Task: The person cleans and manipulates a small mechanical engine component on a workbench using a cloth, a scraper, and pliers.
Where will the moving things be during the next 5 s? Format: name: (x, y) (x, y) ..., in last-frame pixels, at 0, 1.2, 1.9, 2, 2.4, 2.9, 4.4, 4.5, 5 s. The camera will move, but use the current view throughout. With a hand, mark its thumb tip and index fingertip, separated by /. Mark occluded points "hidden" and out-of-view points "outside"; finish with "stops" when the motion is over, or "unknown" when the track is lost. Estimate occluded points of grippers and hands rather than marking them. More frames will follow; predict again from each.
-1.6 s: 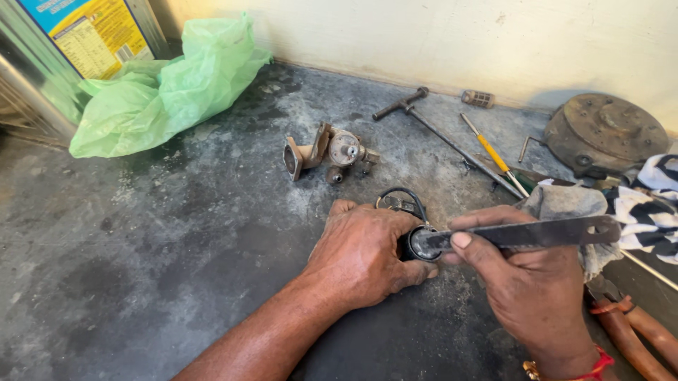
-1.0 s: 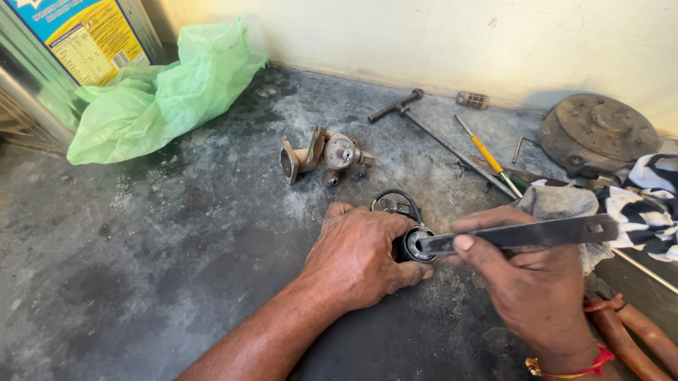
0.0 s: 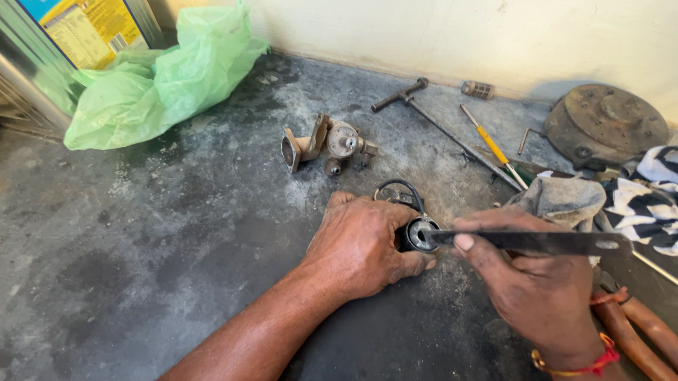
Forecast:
flat metal hacksaw blade scraper: (528, 242) (532, 223) (539, 230) (523, 225) (566, 223) (534, 218) (528, 200) (503, 206) (482, 218)
left hand: (428, 269)/(410, 247) (430, 269)/(414, 240) (429, 271)/(412, 245) (430, 270)/(414, 244) (430, 271)/(415, 234) (431, 273)/(414, 229) (433, 271)/(417, 239) (429, 271)/(411, 245) (431, 272)/(406, 244)
right hand: (467, 235)/(466, 221) (471, 225)/(469, 216) (473, 224)/(471, 214) (468, 224)/(466, 214) (500, 208)/(503, 192) (502, 215)/(495, 188) (479, 213)/(501, 192) (456, 221)/(471, 199) (436, 228)/(436, 213)

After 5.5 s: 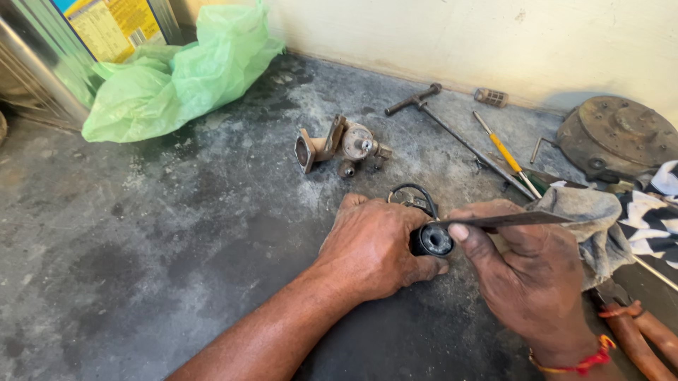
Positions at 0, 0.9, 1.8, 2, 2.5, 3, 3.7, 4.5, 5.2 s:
flat metal hacksaw blade scraper: (504, 220) (514, 220) (519, 219) (512, 217) (500, 226) (508, 228) (528, 216) (521, 213) (529, 208)
right hand: (456, 233)/(457, 217) (467, 235)/(468, 219) (464, 223)/(467, 209) (462, 230)/(464, 216) (459, 232)/(463, 217) (455, 235)/(456, 218) (470, 237)/(472, 223) (473, 229)/(478, 222) (481, 228)/(482, 209)

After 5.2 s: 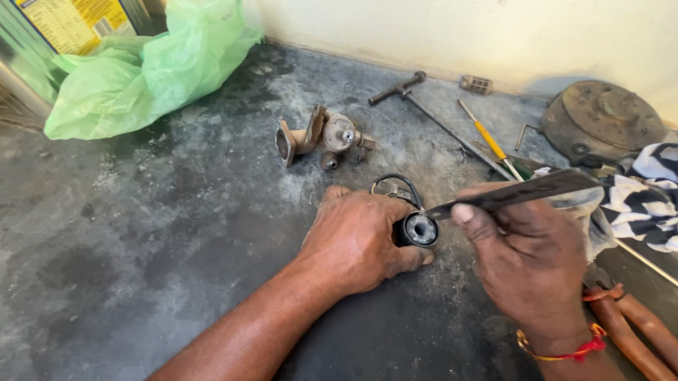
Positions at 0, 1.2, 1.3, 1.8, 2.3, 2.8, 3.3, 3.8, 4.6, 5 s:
flat metal hacksaw blade scraper: (512, 195) (500, 205) (497, 200) (485, 203) (524, 183) (502, 178) (627, 174) (601, 185) (565, 201) (565, 201)
black cylindrical coil with wire: (420, 229) (418, 232) (421, 227) (416, 230) (422, 230) (419, 233) (416, 214) (398, 193) (408, 222) (389, 151)
grey cloth rag: (581, 212) (581, 212) (581, 212) (581, 212) (581, 212) (581, 212) (581, 212) (592, 207) (470, 212) (654, 190)
left hand: (431, 266)/(412, 240) (432, 262)/(415, 223) (427, 262)/(409, 233) (432, 260)/(412, 230) (428, 265)/(407, 233) (429, 268)/(404, 238) (427, 245)/(415, 194) (411, 217)/(396, 174) (432, 245)/(432, 207) (426, 181)/(401, 138)
right hand: (464, 216)/(465, 197) (456, 221)/(463, 211) (453, 217)/(460, 204) (453, 219)/(453, 208) (476, 200)/(480, 182) (460, 194)/(461, 179) (585, 174)/(613, 183) (555, 207)/(571, 191) (467, 219)/(464, 196) (569, 201)/(572, 188)

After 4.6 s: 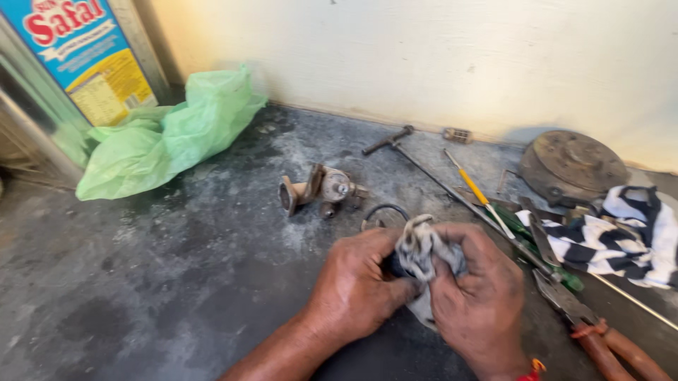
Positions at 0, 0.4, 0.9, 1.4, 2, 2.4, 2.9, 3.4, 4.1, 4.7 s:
black cylindrical coil with wire: (394, 265) (372, 204) (319, 180) (302, 170) (253, 172) (303, 187) (402, 268) (403, 254) (365, 219) (257, 227)
grey cloth rag: (426, 259) (508, 247) (431, 322) outside (355, 313) (347, 266) (374, 292) (396, 314) (399, 270) (398, 269)
left hand: (416, 285)/(414, 251) (405, 230)/(382, 193) (353, 210)/(329, 153) (333, 204)/(308, 151) (292, 194)/(261, 149) (336, 211)/(310, 165) (419, 305)/(412, 248) (405, 285)/(407, 237) (378, 238)/(365, 186) (265, 240)/(245, 209)
right hand: (448, 259)/(443, 239) (530, 242)/(529, 230) (381, 288)/(351, 261) (400, 325)/(363, 294) (248, 354)/(235, 308) (356, 319)/(358, 277) (387, 304)/(389, 267) (410, 279)/(415, 245) (389, 289)/(393, 260) (395, 294)/(398, 267)

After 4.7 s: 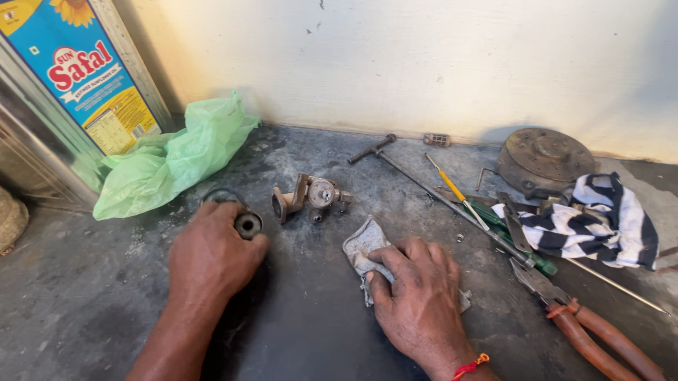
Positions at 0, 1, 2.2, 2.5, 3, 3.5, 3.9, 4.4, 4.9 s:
flat metal hacksaw blade scraper: (515, 226) (515, 226) (515, 226) (515, 226) (502, 206) (471, 191) (479, 207) (463, 203) (454, 202)
grey cloth rag: (371, 254) (369, 252) (347, 331) stops
metal valve body with round silver face: (322, 194) (322, 194) (382, 234) (393, 238) (385, 239) (385, 238) stops
left hand: (255, 237)/(238, 212) (293, 200)/(262, 190) (372, 224)/(367, 210) (383, 251)/(384, 205) (358, 242)/(370, 213) (365, 235)/(372, 212) stops
right hand: (371, 277)/(373, 253) (375, 277)/(379, 255) (360, 277)/(368, 277) (409, 248)/(411, 245) (509, 234)/(525, 220) (466, 226)/(465, 219) (427, 230)/(433, 224) (410, 225)/(420, 213) (406, 225)/(411, 216)

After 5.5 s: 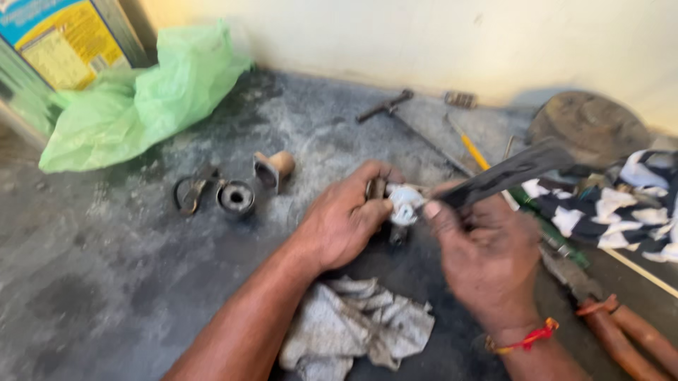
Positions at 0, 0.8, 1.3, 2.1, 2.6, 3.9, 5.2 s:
flat metal hacksaw blade scraper: (496, 178) (480, 187) (491, 237) (452, 209) (453, 199) (449, 205) (441, 212)
left hand: (387, 210)/(393, 188) (392, 202)/(396, 173) (391, 209)/(390, 187) (388, 199)/(395, 177) (392, 202)/(402, 186) (397, 206)/(405, 191) (397, 210)/(407, 192)
right hand: (436, 213)/(448, 212) (434, 205)/(442, 195) (503, 211)/(490, 193) (430, 215)/(445, 190) (454, 214)/(454, 198) (438, 213)/(441, 204) (434, 219)/(440, 210)

